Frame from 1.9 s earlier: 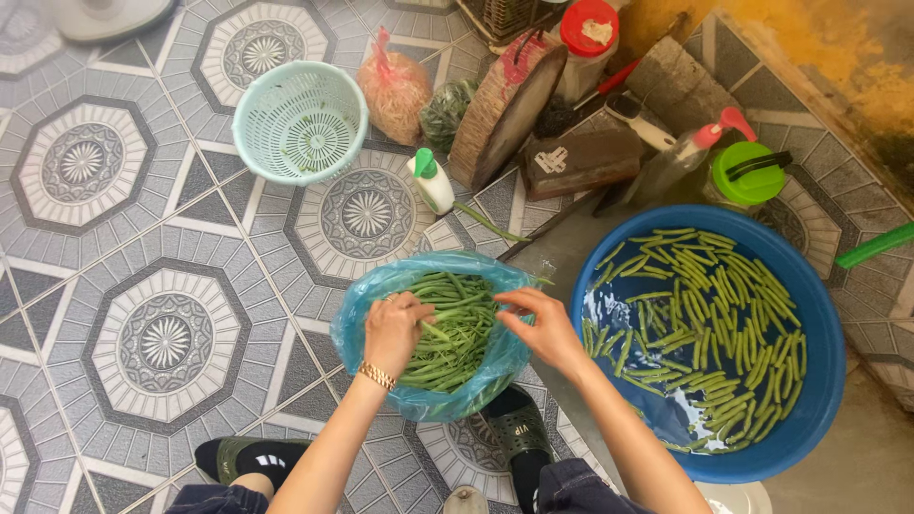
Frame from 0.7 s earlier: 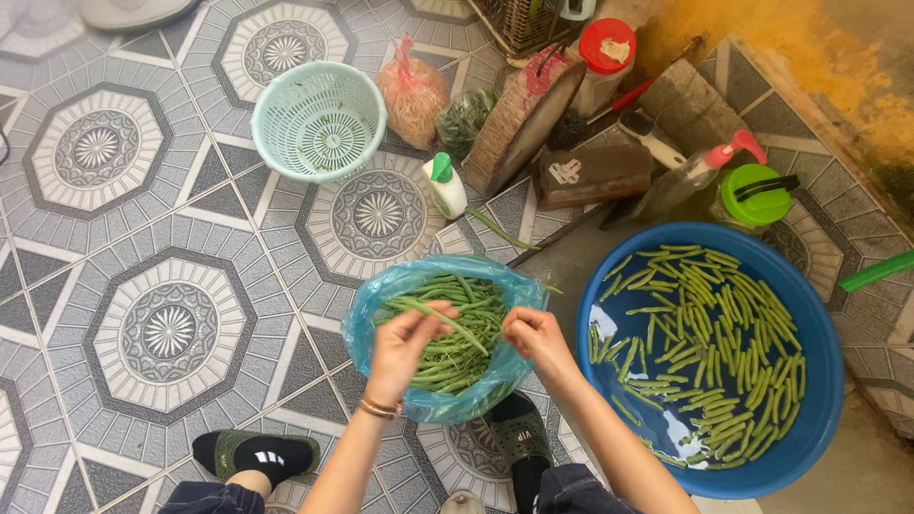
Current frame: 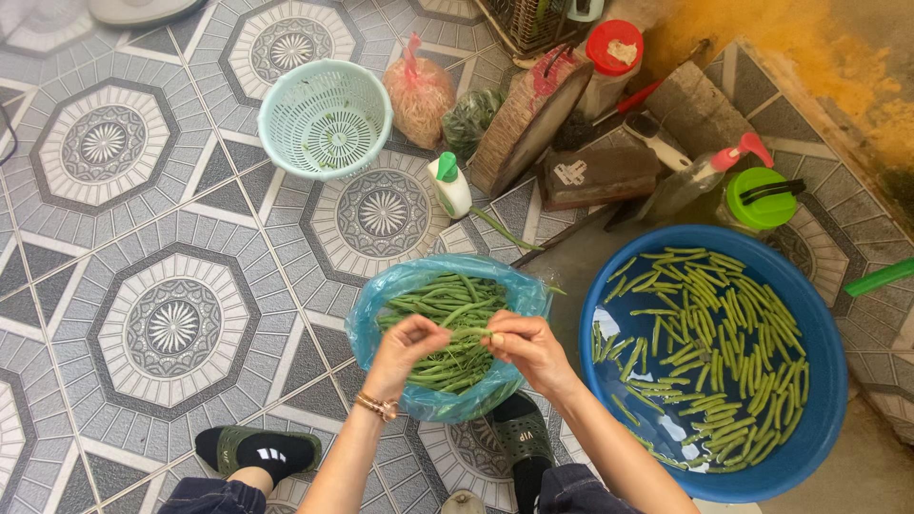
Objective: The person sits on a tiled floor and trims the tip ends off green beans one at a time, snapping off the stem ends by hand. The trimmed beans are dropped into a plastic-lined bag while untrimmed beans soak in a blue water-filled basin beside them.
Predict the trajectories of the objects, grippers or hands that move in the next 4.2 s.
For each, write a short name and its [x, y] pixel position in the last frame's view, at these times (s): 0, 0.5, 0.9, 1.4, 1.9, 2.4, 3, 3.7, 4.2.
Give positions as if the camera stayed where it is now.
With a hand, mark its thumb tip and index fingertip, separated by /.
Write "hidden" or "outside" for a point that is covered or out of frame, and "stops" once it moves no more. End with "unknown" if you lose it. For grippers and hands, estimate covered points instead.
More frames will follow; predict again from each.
green bean: [460, 331] [442, 307] [455, 338] [501, 335] hidden hidden hidden hidden hidden
green bean: hidden hidden hidden hidden hidden [444, 314] [448, 320] [426, 297] [482, 324]
left hand: [447, 334]/[446, 328] [444, 329]/[453, 319] [455, 352]/[460, 348] [491, 346]/[494, 329] [440, 285]/[439, 285] [398, 320]/[394, 317] [410, 328]/[408, 319] [443, 318]/[442, 305] [452, 328]/[473, 330]
right hand: [492, 335]/[483, 336] [490, 340]/[488, 340] [480, 352]/[462, 335] [512, 320]/[497, 320] [627, 317]/[633, 311] [496, 315]/[490, 301] [504, 330]/[493, 329] [469, 344]/[464, 344] [488, 331]/[483, 331]

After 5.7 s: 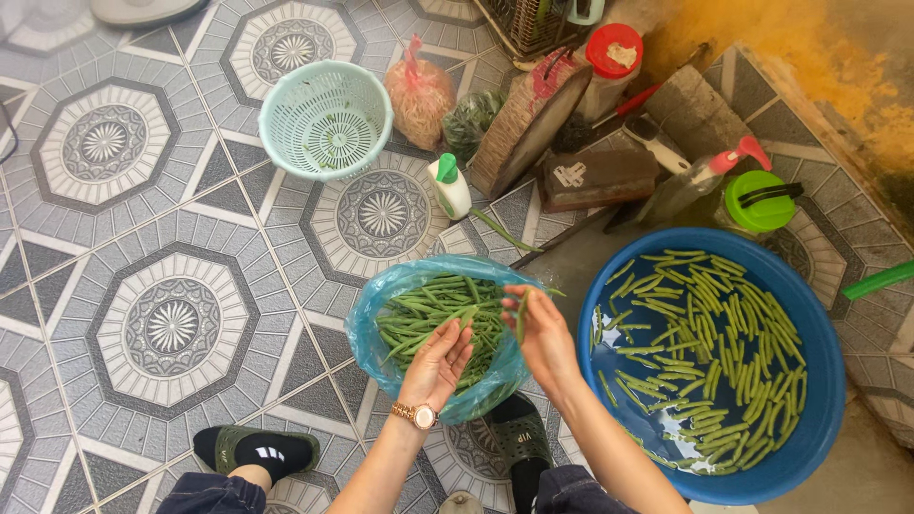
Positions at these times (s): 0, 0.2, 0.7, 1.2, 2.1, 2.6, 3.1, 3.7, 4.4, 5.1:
green bean: hidden hidden hidden hidden hidden [461, 328] [467, 334] [380, 302] [443, 322] [451, 324]
left hand: [452, 328]/[458, 319] [456, 326]/[462, 319] [443, 320]/[451, 310] [426, 318]/[430, 307] [459, 325]/[451, 311] [459, 334]/[461, 322] [472, 340]/[469, 329] [371, 306]/[370, 296] [429, 321]/[413, 303] [449, 327]/[460, 319]
right hand: [534, 292]/[517, 289] [505, 308]/[498, 307] [494, 324]/[494, 335] [493, 325]/[513, 331] [603, 323]/[618, 297] [494, 322]/[494, 316] [495, 323]/[491, 323] [546, 309]/[541, 311] [489, 332]/[491, 326] [480, 335]/[481, 330]

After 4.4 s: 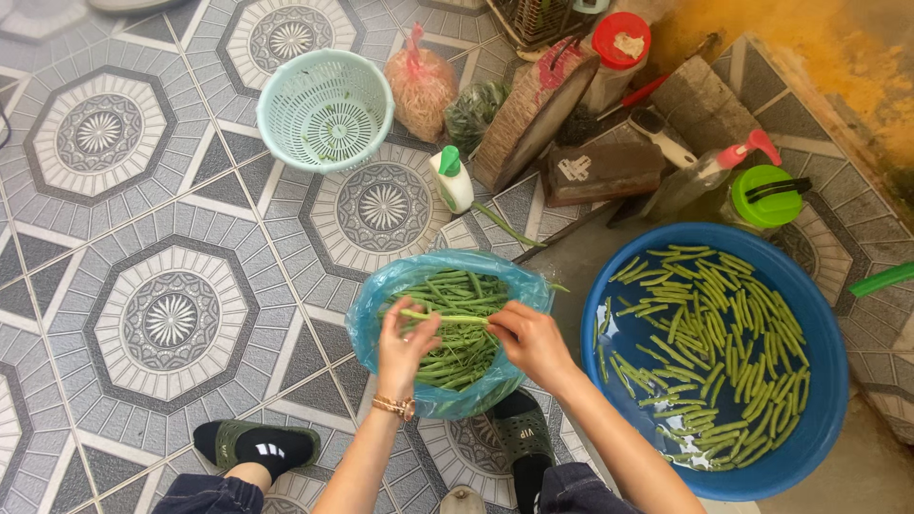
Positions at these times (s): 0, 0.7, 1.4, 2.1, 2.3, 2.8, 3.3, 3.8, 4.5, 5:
green bean: [444, 317] [453, 320] [461, 340] [535, 324] [528, 320] hidden hidden hidden hidden hidden
green bean: hidden hidden hidden hidden hidden hidden [455, 316] [462, 330] [480, 326] [462, 317]
left hand: [430, 316]/[414, 298] [451, 322]/[461, 314] [457, 333]/[468, 334] [473, 320]/[485, 310] [503, 327]/[521, 309] [435, 299]/[434, 303] [427, 320]/[428, 313] [436, 320]/[437, 314] [476, 339]/[479, 324] [461, 330]/[469, 322]
right hand: [491, 327]/[493, 322] [482, 330]/[483, 326] [481, 341]/[463, 324] [532, 293]/[518, 292] [511, 323]/[513, 313] [569, 317]/[574, 304] [500, 316]/[496, 305] [509, 343]/[505, 341] [494, 328]/[487, 329] [494, 337]/[495, 336]

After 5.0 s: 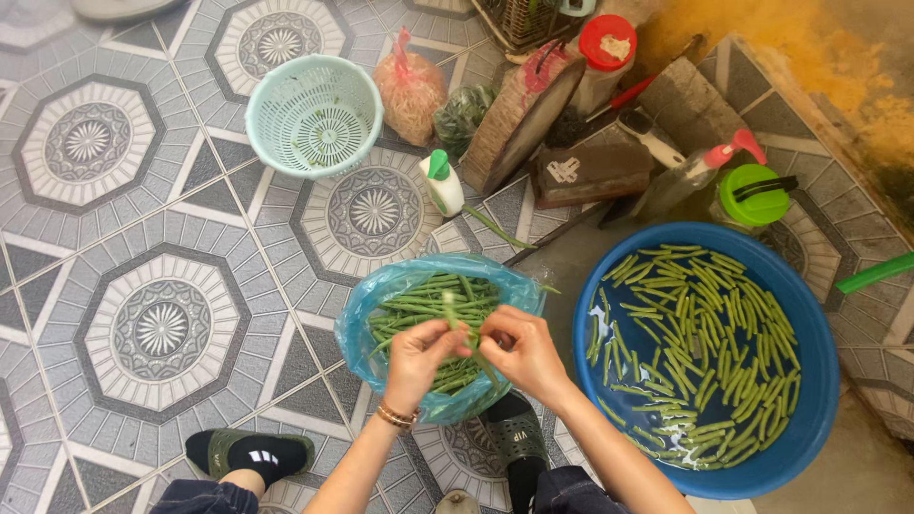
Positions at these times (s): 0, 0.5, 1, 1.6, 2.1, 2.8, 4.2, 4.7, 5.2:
green bean: [454, 320] [354, 292] [418, 313] [476, 340] [341, 282] [459, 337] [455, 327] [494, 350] [506, 321]
left hand: [454, 333]/[462, 325] [340, 293]/[348, 283] [409, 316]/[411, 307] [473, 355]/[476, 337] [349, 298]/[360, 284] [450, 337]/[453, 329] [450, 334]/[455, 319] [380, 304]/[397, 299] [400, 313]/[413, 306]
right hand: [487, 340]/[488, 338] [533, 321]/[539, 321] [474, 325]/[475, 318] [487, 312]/[486, 304] [504, 342]/[502, 339] [465, 343]/[465, 332] [476, 336]/[464, 335] [471, 359]/[478, 356] [489, 327]/[489, 311]

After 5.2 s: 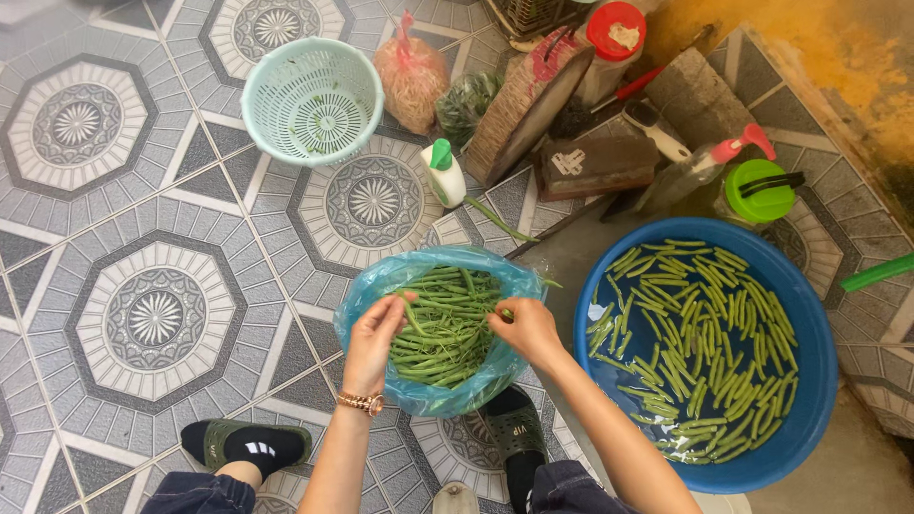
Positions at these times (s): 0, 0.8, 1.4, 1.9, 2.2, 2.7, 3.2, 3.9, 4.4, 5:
green bean: hidden hidden [457, 311] [469, 320] [470, 323] [411, 291] [418, 299] [464, 357] [411, 307] [438, 308]
left hand: [400, 305]/[412, 298] [458, 317]/[454, 308] [431, 323]/[430, 310] [457, 326]/[466, 306] [464, 328]/[469, 318] [401, 296]/[411, 280] [412, 304]/[420, 291] [454, 337]/[458, 323] [392, 299]/[393, 289] [434, 313]/[438, 310]
right hand: [489, 320]/[489, 305] [590, 321]/[600, 301] [502, 317]/[496, 311] [496, 323]/[488, 324] [482, 325]/[473, 324] [511, 326]/[508, 325] [477, 327]/[469, 305] [471, 318]/[470, 317] [467, 324]/[468, 299] [497, 295]/[485, 295]

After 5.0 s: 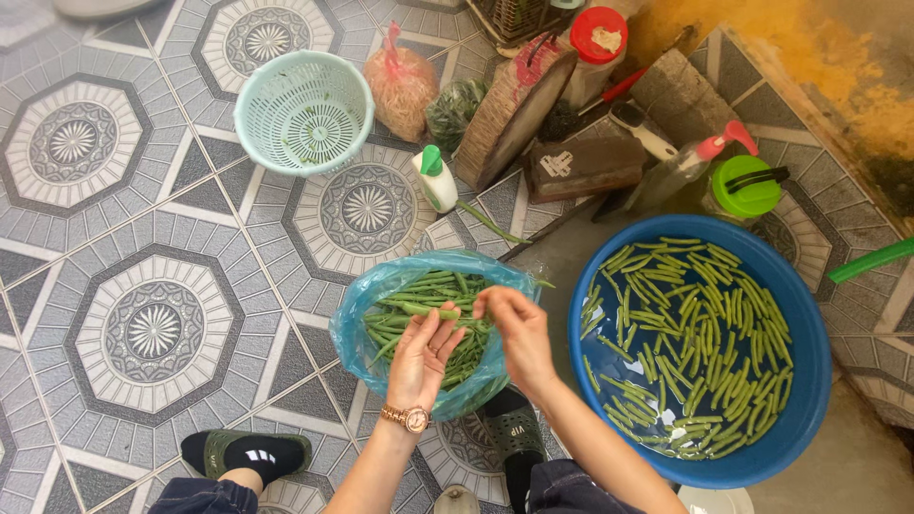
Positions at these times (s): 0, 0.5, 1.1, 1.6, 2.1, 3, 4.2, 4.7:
green bean: [433, 311] [462, 321] [513, 306] [480, 323] hidden hidden hidden hidden
green bean: hidden hidden hidden hidden hidden [457, 330] [411, 298] [471, 312]
left hand: [430, 317]/[433, 313] [434, 320]/[439, 315] [432, 334]/[447, 320] [469, 341]/[461, 333] [429, 336]/[435, 324] [434, 336]/[452, 312] [385, 306]/[394, 292] [414, 341]/[386, 289]
right hand: [491, 296]/[479, 296] [463, 329]/[465, 329] [482, 311]/[493, 317] [473, 335]/[467, 318] [571, 313]/[579, 296] [492, 337]/[486, 330] [484, 320]/[478, 302] [518, 319]/[521, 318]

